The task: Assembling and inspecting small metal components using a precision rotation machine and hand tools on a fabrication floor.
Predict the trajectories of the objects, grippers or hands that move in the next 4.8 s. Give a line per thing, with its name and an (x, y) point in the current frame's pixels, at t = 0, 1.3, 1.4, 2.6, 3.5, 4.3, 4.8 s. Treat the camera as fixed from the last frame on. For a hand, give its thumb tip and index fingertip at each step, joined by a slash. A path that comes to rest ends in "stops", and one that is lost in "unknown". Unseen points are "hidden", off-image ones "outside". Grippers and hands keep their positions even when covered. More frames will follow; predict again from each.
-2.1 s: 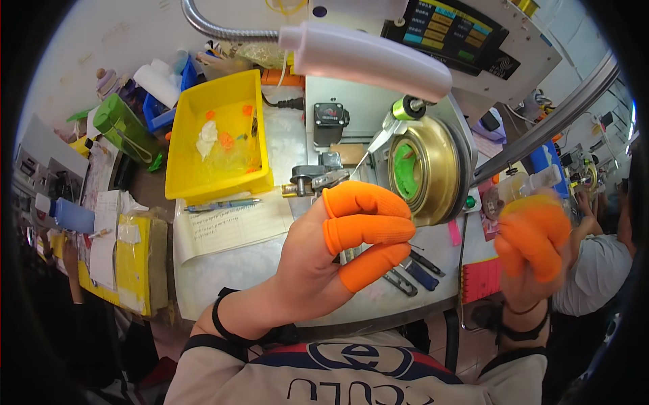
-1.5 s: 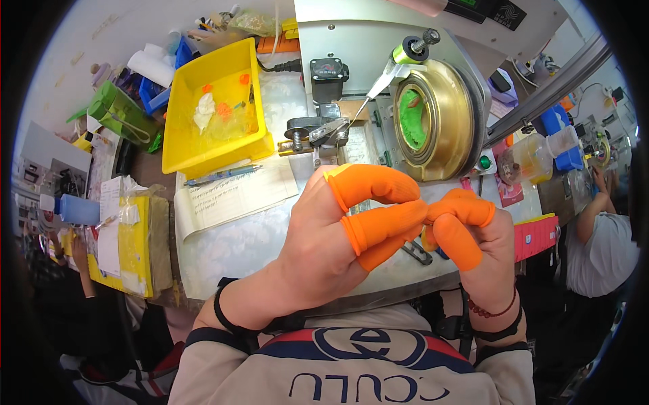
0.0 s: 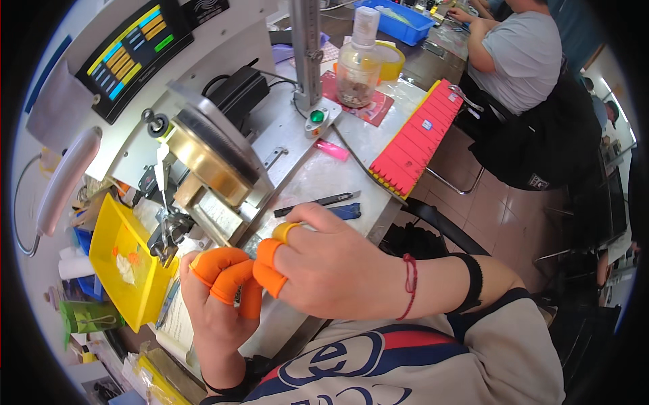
left hand: (254, 274)/(252, 266) (402, 204)/(414, 154) (402, 205)/(414, 154) (446, 149)/(445, 121) (232, 305)/(218, 290) (246, 296)/(230, 281) (246, 295)/(235, 288)
right hand: (290, 279)/(281, 270) (497, 156)/(500, 150) (485, 153)/(486, 148) (459, 150)/(459, 145) (270, 284)/(243, 279) (253, 275)/(235, 274) (252, 289)/(234, 282)

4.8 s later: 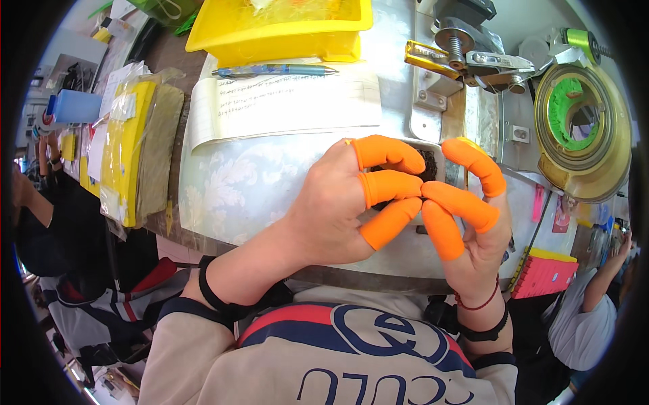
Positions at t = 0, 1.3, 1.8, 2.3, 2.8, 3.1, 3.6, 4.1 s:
left hand: (402, 203)/(413, 187) (495, 223)/(536, 225) (529, 26)/outside (573, 71)/(574, 54) outside (514, 83)/(520, 69) (504, 83)/(512, 72) (498, 56)/(511, 33)
right hand: (424, 213)/(430, 188) (486, 248)/(512, 199) (514, 77)/(491, 49) (531, 135)/(530, 113) (464, 211)/(510, 136) (524, 106)/(515, 84) (520, 91)/(507, 78) (512, 85)/(500, 80)

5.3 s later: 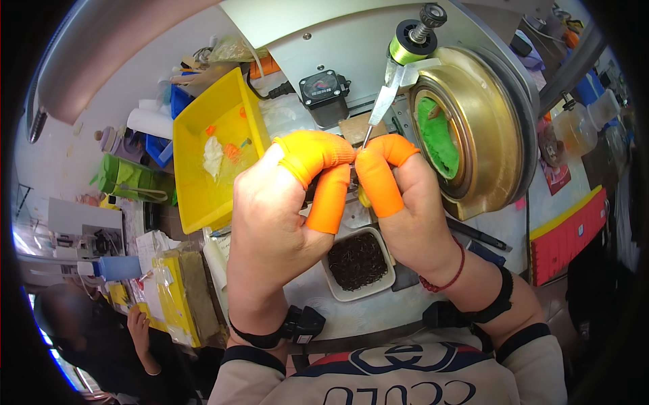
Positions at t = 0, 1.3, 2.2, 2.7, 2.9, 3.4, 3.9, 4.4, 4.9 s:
left hand: (333, 169)/(341, 155) (335, 168)/(345, 155) (285, 206)/(240, 152) (322, 211)/(310, 209) (330, 212)/(320, 206) (271, 173)/(287, 174) (219, 227)/(210, 190) (541, 290)/(570, 283) (552, 267)/(571, 251)
right hand: (359, 165)/(357, 165) (367, 165)/(360, 149) (370, 263)/(382, 188) (458, 308)/(452, 300) (459, 311)/(452, 305) (461, 291)/(460, 288) (486, 305)/(485, 301) (568, 269)/(574, 260) (560, 262)/(559, 254)

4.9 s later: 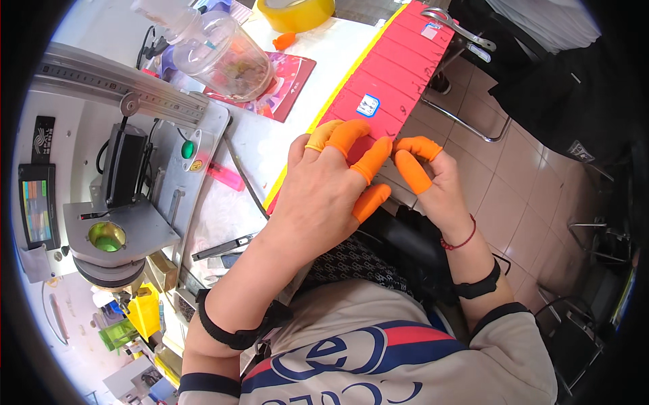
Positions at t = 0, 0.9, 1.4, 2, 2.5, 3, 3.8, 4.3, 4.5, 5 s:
left hand: (371, 189)/(383, 144) (371, 165)/(383, 139) (362, 195)/(369, 182) (179, 356)/(152, 357) (147, 335)/(133, 333) (158, 338)/(147, 338) (173, 327)/(159, 326) (166, 322)/(148, 317) (136, 293)/(127, 271) (124, 245)/(122, 225)
right hand: (399, 161)/(395, 150) (395, 153)/(392, 143) (388, 197)/(388, 181) (67, 292)/(60, 279) unknown

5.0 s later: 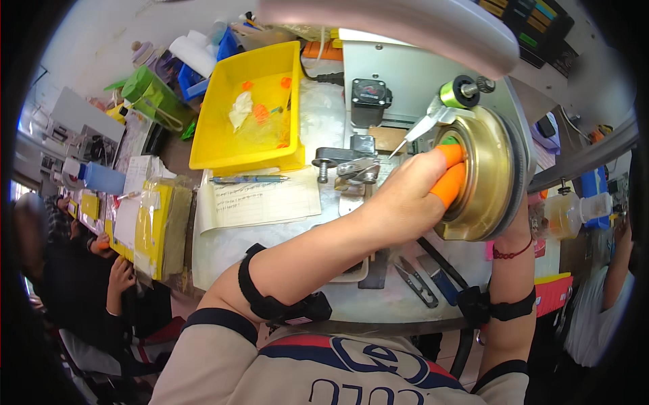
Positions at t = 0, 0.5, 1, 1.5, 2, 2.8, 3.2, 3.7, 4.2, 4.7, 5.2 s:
wooden stick swab with white tip: (378, 206) (378, 206) (378, 206) (378, 206) (378, 206) (378, 206) (378, 206) (378, 206) (378, 206) (401, 219) (418, 223)
left hand: (458, 178)/(472, 166) (361, 236)/(374, 221) (310, 170)/(317, 153) (297, 183)/(305, 157) (353, 123)/(375, 96) (342, 258)/(363, 257) (327, 117)/(367, 86) (378, 156)/(395, 141) (355, 330)/(366, 328) (351, 311)/(363, 301) (358, 301)/(364, 295)
right hand: (487, 175)/(479, 146) (503, 199)/(501, 175) (505, 192)/(503, 167) (359, 300)/(378, 254) (381, 178)/(380, 156) (408, 212)/(386, 185) (385, 151)/(383, 146) (391, 194)/(394, 168) (381, 257)/(369, 231) (407, 277)/(406, 262) (427, 335)/(424, 309)

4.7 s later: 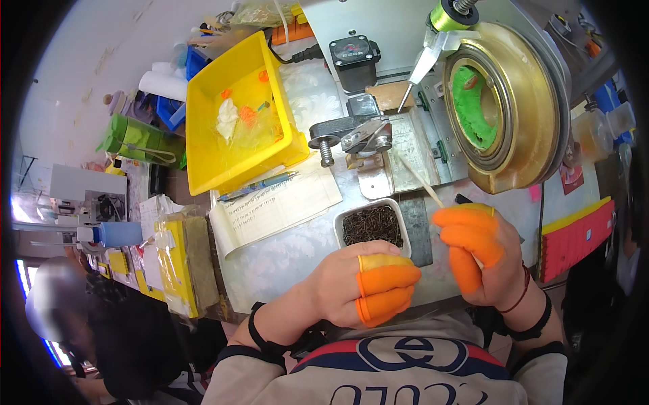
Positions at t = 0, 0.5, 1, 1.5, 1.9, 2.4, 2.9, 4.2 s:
wooden stick swab with white tip: (426, 186) (449, 188) (425, 198) (416, 199) (428, 211) (434, 252) (418, 288) (431, 277)
left hand: (398, 303)/(408, 290) (402, 290)/(408, 283) (405, 291)/(411, 285) (403, 301)/(408, 294) (184, 149)/(202, 130) (310, 167)/(309, 152) (319, 274)/(298, 256) (181, 126)/(179, 108)
right hand: (450, 248)/(445, 234) (488, 317)/(479, 287) (450, 282)/(444, 270) (436, 271)/(427, 260) (447, 282)/(439, 276) (455, 323)/(452, 321) (464, 347)/(459, 339) (466, 327)/(466, 327)

